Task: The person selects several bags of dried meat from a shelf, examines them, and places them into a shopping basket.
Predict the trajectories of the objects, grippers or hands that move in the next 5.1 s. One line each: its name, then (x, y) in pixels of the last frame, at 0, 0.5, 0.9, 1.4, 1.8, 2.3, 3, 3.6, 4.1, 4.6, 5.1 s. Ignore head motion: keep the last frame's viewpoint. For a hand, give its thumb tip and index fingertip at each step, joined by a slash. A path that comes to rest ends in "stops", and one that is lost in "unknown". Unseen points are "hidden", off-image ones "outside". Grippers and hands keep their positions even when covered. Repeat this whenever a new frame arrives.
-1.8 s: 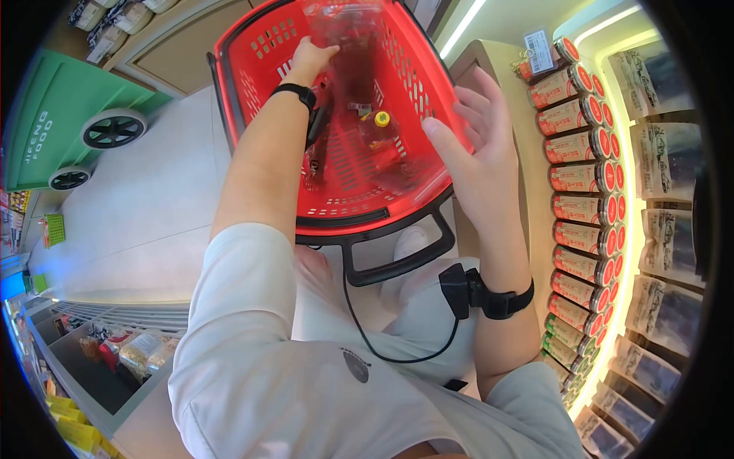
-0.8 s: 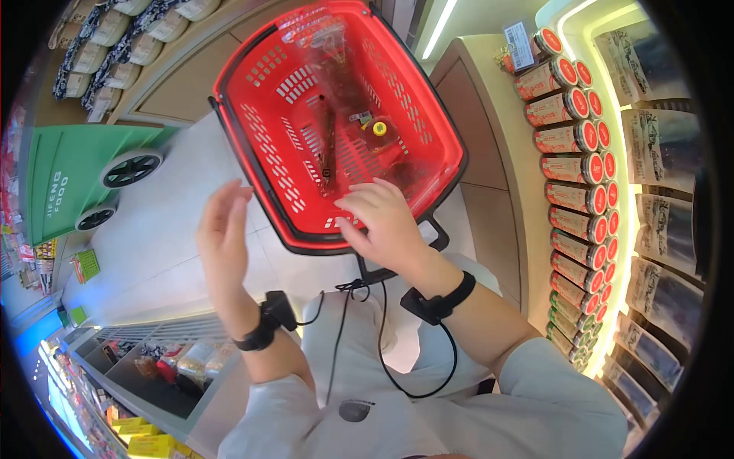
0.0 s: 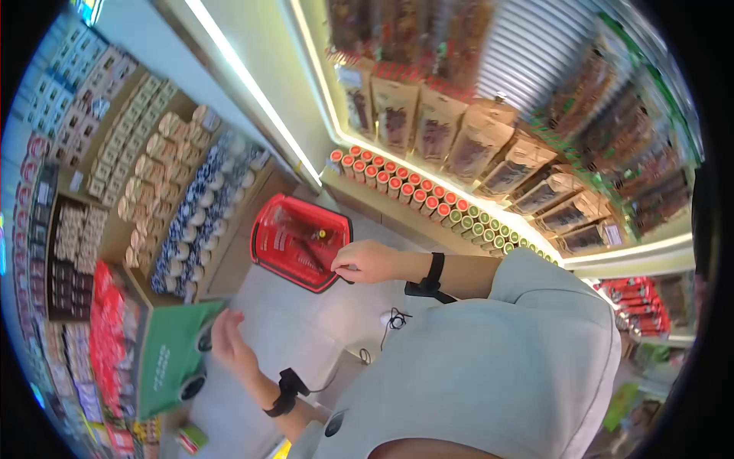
clear red-topped bag of dried meat: (461, 40) (461, 40) (461, 40) (470, 29) (467, 37) (469, 32) (467, 42) (501, 67) (465, 93) (391, 128) (318, 152)
right hand: (343, 273)/(340, 271) (479, 92)/(486, 85) (479, 47)/(492, 40) (499, 25)/(491, 25) (502, 13)/(493, 14) (503, 4)/(501, 6) (503, 23)/(508, 15) (528, 24)/(517, 16) (549, 57)/(516, 31) (428, 68)/(345, 55) (222, 158)/(196, 124)

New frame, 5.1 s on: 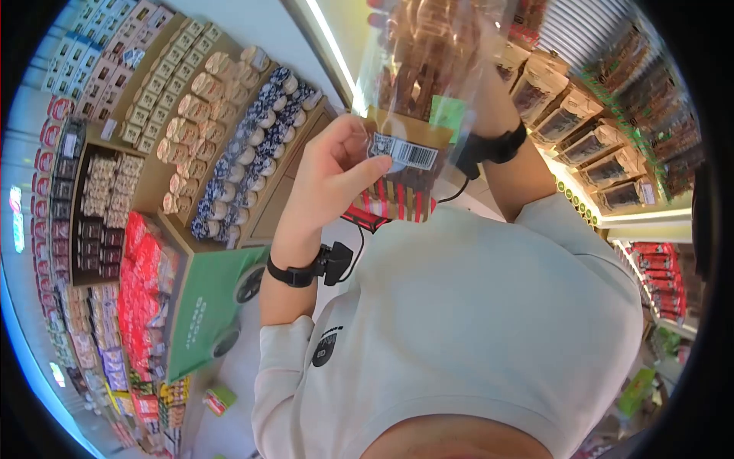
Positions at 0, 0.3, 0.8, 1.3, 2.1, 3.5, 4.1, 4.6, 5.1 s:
clear red-topped bag of dried meat: (427, 63) (324, 84) (363, 109) (392, 137) (371, 149) (359, 178) (360, 178) (355, 177) (353, 182)
clear red-topped bag of dried meat: hidden hidden (345, 177) (355, 188) (345, 180) (353, 182) (359, 186) (352, 197) (351, 202)
left hand: (382, 156)/(377, 133) (336, 145)/(325, 130) (373, 192)/(367, 200) (367, 205)/(364, 212) (355, 198)/(358, 197) (378, 196)/(353, 188) (369, 197)/(362, 200) (354, 198)/(352, 196) (353, 201)/(352, 198)
right hand: outside (393, 36)/(352, 24) (380, 128)/(376, 122) (403, 145)/(403, 140) (385, 154)/(384, 151) (364, 176)/(365, 181) (369, 183)/(368, 180) (370, 189)/(367, 184) (369, 191)/(365, 183)

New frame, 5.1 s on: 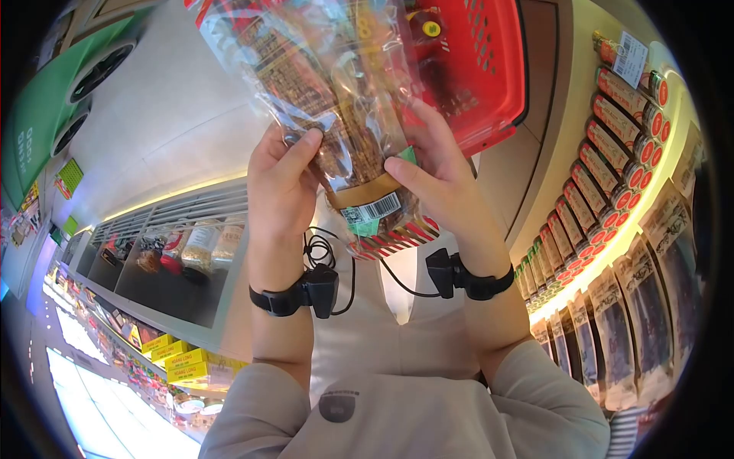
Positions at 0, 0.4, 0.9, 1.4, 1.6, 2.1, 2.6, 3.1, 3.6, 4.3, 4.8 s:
clear red-topped bag of dried meat: (376, 98) (351, 66) outside (345, 1) (354, 6) (346, 3) hidden hidden hidden hidden hidden
clear red-topped bag of dried meat: (310, 101) (291, 75) (297, 10) (334, 8) (345, 8) (345, 18) stops
left hand: (312, 133)/(318, 105) (302, 118)/(312, 90) (291, 29)/(298, 10) (338, 23)/(331, 16) (343, 22)/(337, 23) (356, 64)/(338, 60) (177, 307)/(177, 218) unknown
right hand: (389, 164)/(405, 98) (369, 119)/(377, 55) (313, 87)/outside (363, 35)/outside (366, 43)/(390, 7) (376, 67)/(382, 54) unknown

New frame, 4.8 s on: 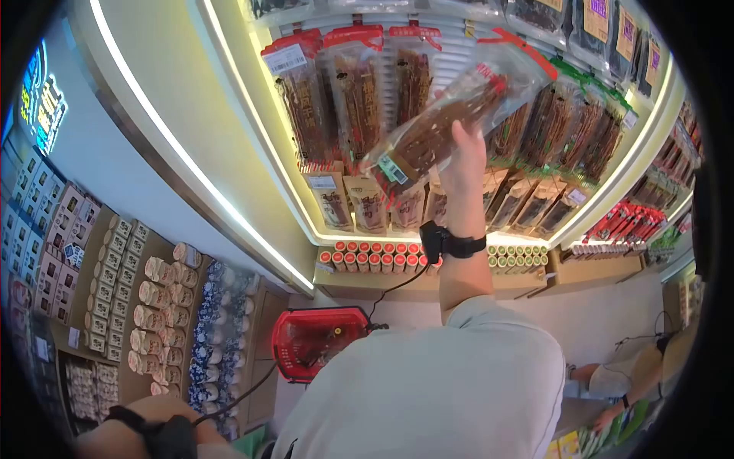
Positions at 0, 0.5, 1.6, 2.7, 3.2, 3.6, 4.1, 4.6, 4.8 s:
clear red-topped bag of dried meat: (450, 120) (403, 188) (319, 337) (326, 327) (326, 327) hidden hidden hidden hidden
clear red-topped bag of dried meat: (413, 83) (413, 83) (413, 83) (413, 83) (417, 91) (438, 95) (458, 91) (482, 152) (467, 165)
right hand: (454, 122)/(453, 98) (458, 158)/(438, 146) (337, 334)/(336, 336) (421, 157)/(436, 150) (423, 115)/(420, 115) (443, 129)/(434, 131) (459, 134)/(448, 132) (472, 166)/(447, 162) (461, 175)/(431, 172)

